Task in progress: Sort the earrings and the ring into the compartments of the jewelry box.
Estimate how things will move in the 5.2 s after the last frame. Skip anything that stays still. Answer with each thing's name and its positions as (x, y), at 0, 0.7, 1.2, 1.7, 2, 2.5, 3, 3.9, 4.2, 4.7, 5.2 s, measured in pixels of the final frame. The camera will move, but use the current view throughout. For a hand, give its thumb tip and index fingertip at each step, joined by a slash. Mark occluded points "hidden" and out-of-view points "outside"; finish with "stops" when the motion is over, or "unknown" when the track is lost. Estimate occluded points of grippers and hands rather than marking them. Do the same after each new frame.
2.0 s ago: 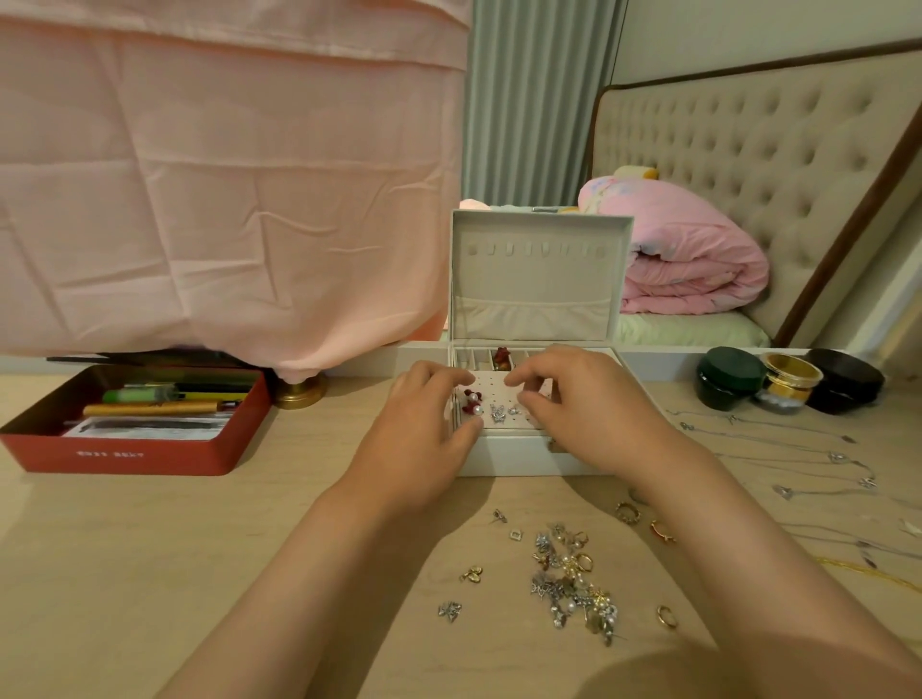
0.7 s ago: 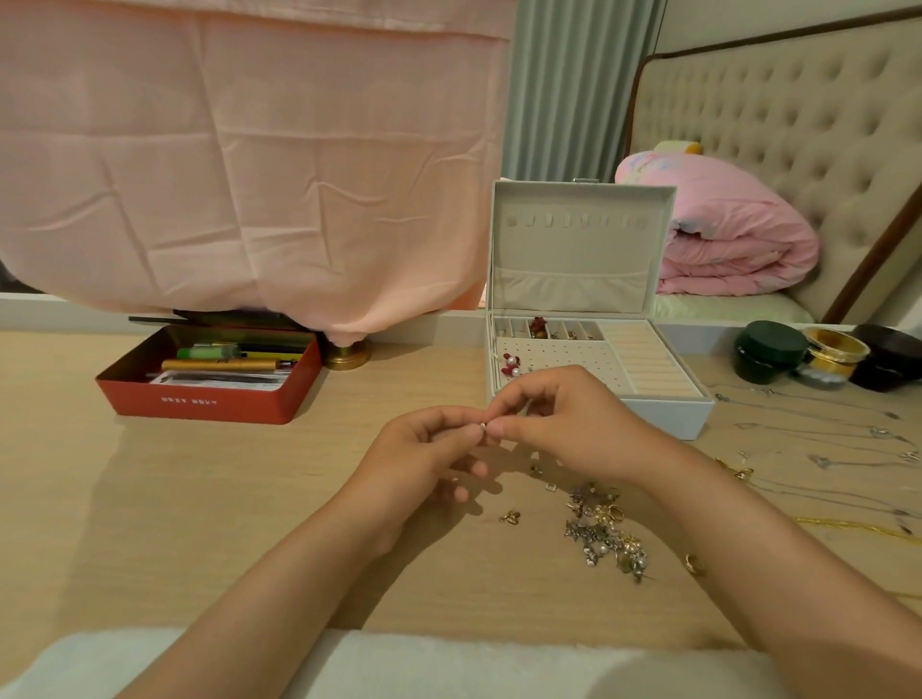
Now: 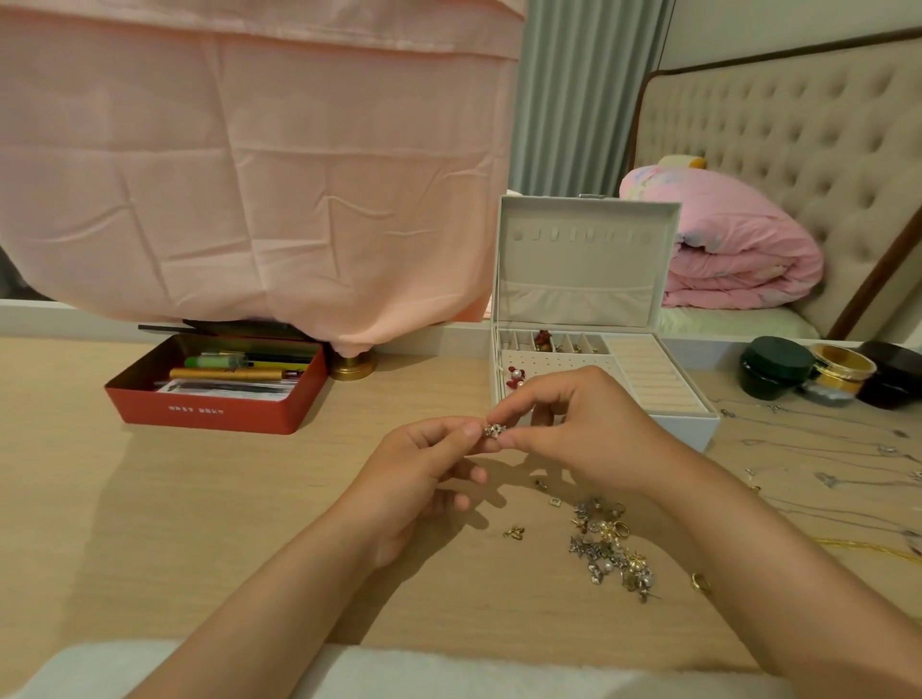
silver flower earring: (494, 431) (565, 340) (580, 359) (565, 384) stops
red and gold stud earring: (514, 533) (514, 533) (514, 533) (514, 533) (514, 533) (514, 533) (514, 533) (514, 412) (515, 401) (519, 395) (560, 324)
left hand: (480, 428)/(497, 430) (558, 341)/(566, 354) (551, 363)/(557, 356) (552, 383)/(550, 373) (548, 383)/(551, 374) (549, 382)/(550, 364) (509, 474)/(509, 481) (511, 422)/(513, 407) (507, 403)/(512, 398) (502, 391)/(518, 389) (557, 323)/(559, 332)
right hand: (493, 443)/(487, 424) (570, 346)/(567, 330) (584, 365)/(579, 355) (568, 379)/(558, 371) (573, 385)/(562, 377) (568, 382)/(556, 380) (529, 494)/(516, 480) (515, 405)/(515, 424) (520, 394)/(514, 410) (527, 390)/(517, 387) (567, 330)/(562, 317)

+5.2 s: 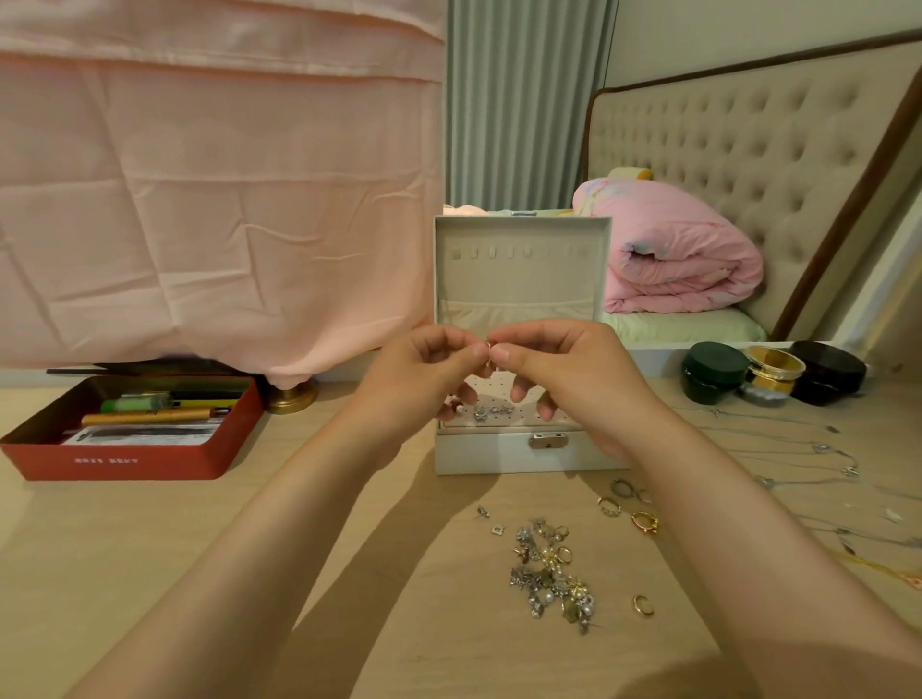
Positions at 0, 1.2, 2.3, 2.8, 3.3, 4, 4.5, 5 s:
red and gold stud earring: (488, 347) (521, 404) stops
small silver stud earring: (483, 512) (483, 512) hidden (466, 462) (461, 421) (510, 360) (508, 401) (497, 413)
left hand: (484, 347)/(488, 356) (506, 402)/(507, 391) (459, 482)/(463, 480) (459, 470)/(466, 460) (450, 422)/(458, 429) (505, 367)/(504, 371) (461, 392)/(470, 385) (473, 409)/(483, 406)
right hand: (494, 354)/(489, 340) (521, 399)/(509, 394) (484, 511)/(467, 494) (467, 465)/(469, 472) (478, 397)/(463, 392) (513, 367)/(508, 353) (507, 403)/(496, 394) (498, 413)/(488, 406)

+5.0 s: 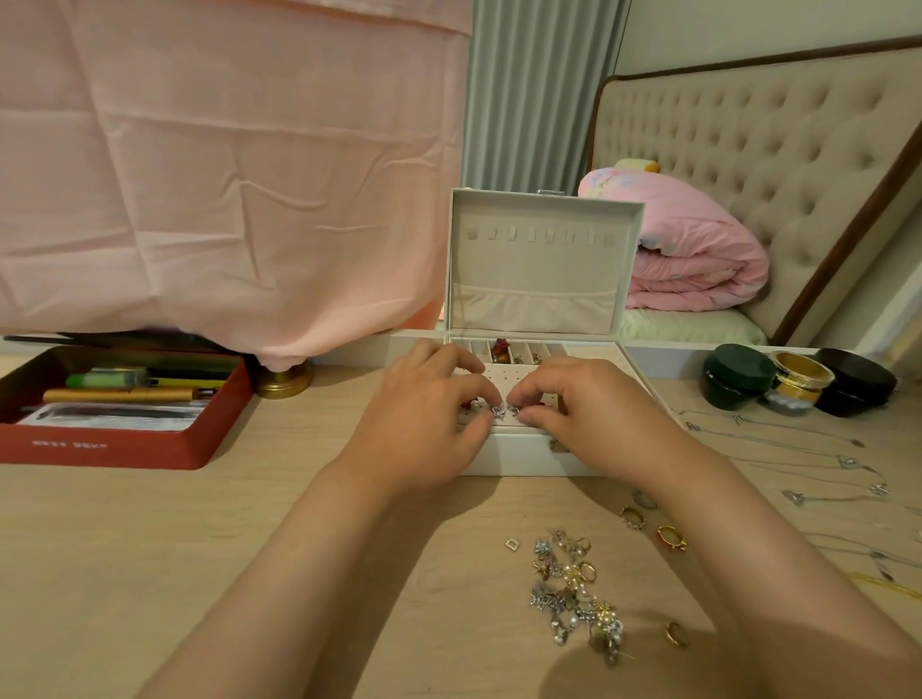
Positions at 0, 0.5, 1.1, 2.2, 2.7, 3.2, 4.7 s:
square stud earring: (511, 543) (511, 543) (511, 543) (539, 469) (535, 430) (588, 356) (552, 391)
left hand: (490, 406)/(499, 403) (489, 405)/(505, 395) (501, 405)/(508, 395) (529, 465)/(542, 475) (533, 434)/(545, 434) (590, 357)/(588, 361) (546, 395)/(547, 386)
right hand: (515, 411)/(504, 403) (530, 410)/(519, 401) (536, 402)/(521, 401) (547, 474)/(534, 457) (546, 427)/(538, 419) (596, 359)/(587, 358) (558, 388)/(548, 382)

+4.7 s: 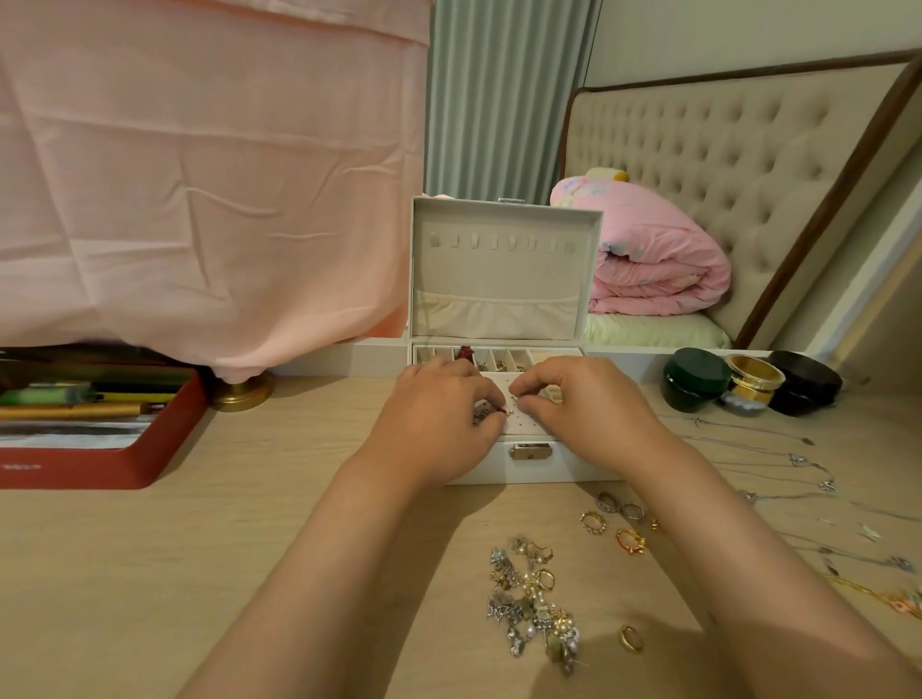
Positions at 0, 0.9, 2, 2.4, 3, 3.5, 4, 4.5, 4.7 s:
gold pearl earring: hidden (521, 545) (521, 545) (521, 545) (521, 545) (518, 518) (514, 426) (473, 307) (453, 302)
left hand: (506, 403)/(508, 393) (506, 403)/(507, 393) (511, 547)/(515, 538) (501, 529)/(516, 512) (493, 520)/(494, 517) (512, 527)/(524, 499) (506, 438)/(511, 434) (467, 314)/(475, 309) (445, 310)/(449, 305)
right hand: (519, 395)/(510, 389) (518, 399)/(504, 398) (540, 539)/(530, 534) (548, 575)/(537, 556) (534, 538)/(519, 527) (524, 512)/(522, 520) (524, 421)/(517, 431) (480, 311)/(476, 307) (458, 302)/(456, 304)

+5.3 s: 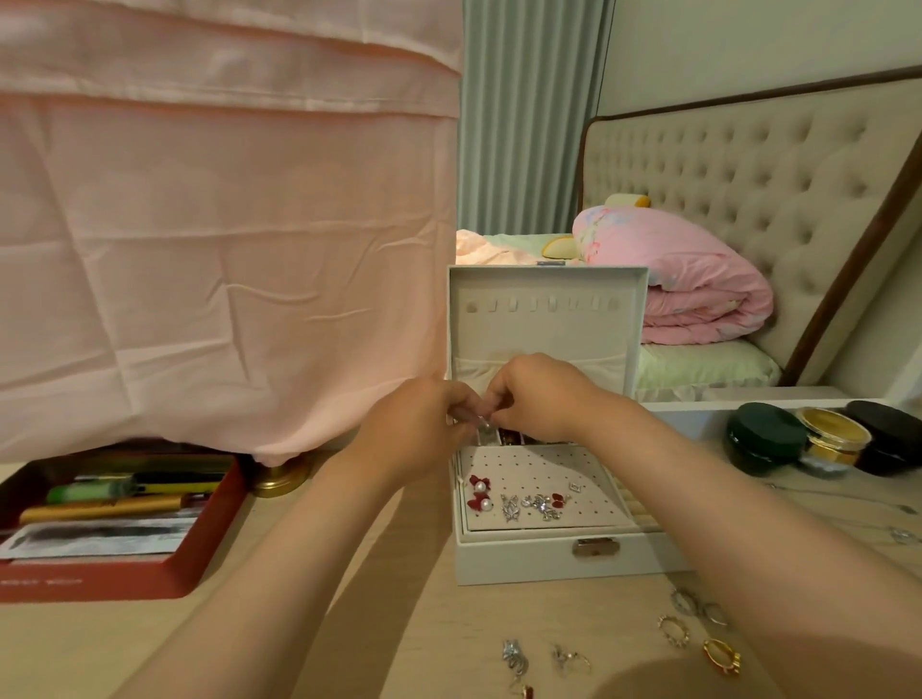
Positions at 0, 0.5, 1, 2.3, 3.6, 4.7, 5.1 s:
gold crystal hook earring: (571, 659) (571, 659) (571, 659) (506, 422) hidden hidden hidden
silver gemstone ring: (514, 657) (514, 657) (514, 657) (514, 657) (514, 657) (528, 603) (530, 591)
left hand: (473, 424)/(488, 412) (495, 484)/(490, 482) (542, 665)/(544, 631) (509, 423)/(512, 418) (496, 605)/(502, 613) (508, 604)/(509, 574) (526, 616)/(530, 583)
right hand: (489, 418)/(483, 421) (526, 457)/(517, 457) (568, 672)/(542, 626) (511, 419)/(507, 412) (529, 644)/(508, 636) (535, 591)/(525, 592) (539, 574)/(524, 578)

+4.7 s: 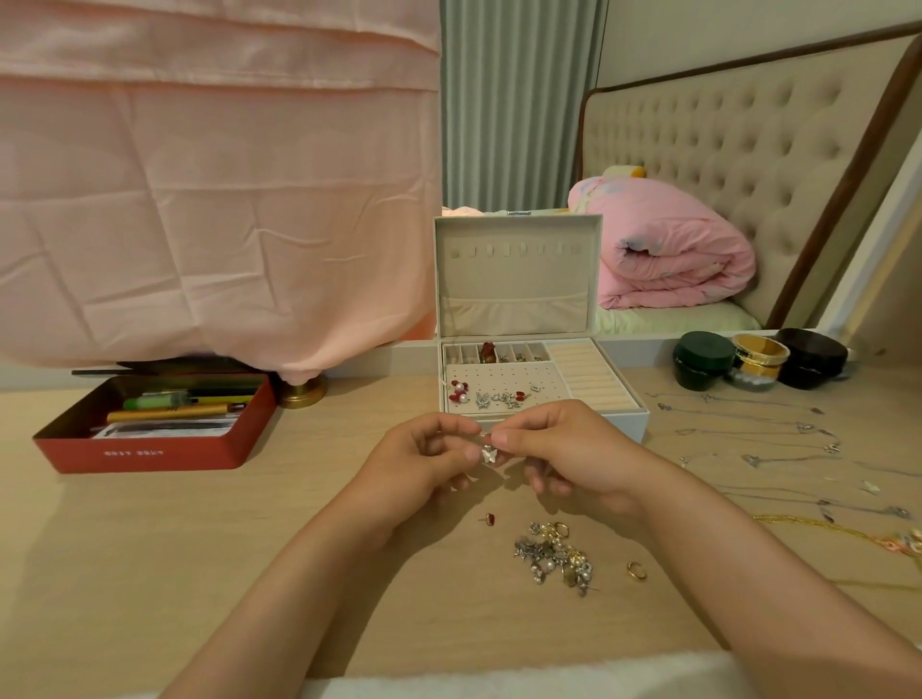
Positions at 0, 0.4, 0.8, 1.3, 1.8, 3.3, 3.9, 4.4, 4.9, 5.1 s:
silver gemstone ring: (490, 454) (489, 442) (463, 343) (451, 350) (453, 349) hidden (451, 351) hidden hidden hidden
gold ornate earring: (540, 530) (540, 530) (540, 530) (540, 530) (540, 530) (540, 530) (540, 530) (540, 530) (523, 461) (519, 443)
left hand: (475, 453)/(477, 436) (485, 455)/(490, 436) (451, 344)/(453, 344) (438, 348)/(440, 336) (437, 350)/(438, 337) (450, 362)/(461, 352) (446, 365)/(440, 346) (508, 493)/(502, 494) (507, 479)/(511, 465) (515, 454)/(519, 420)
right hand: (493, 440)/(487, 445) (495, 428)/(484, 432) (471, 337)/(470, 337) (450, 344)/(461, 349) (457, 335)/(452, 341) (458, 352)/(441, 360) (468, 340)/(450, 335) (540, 508)/(514, 495) (529, 458)/(520, 451) (522, 440)/(516, 431)

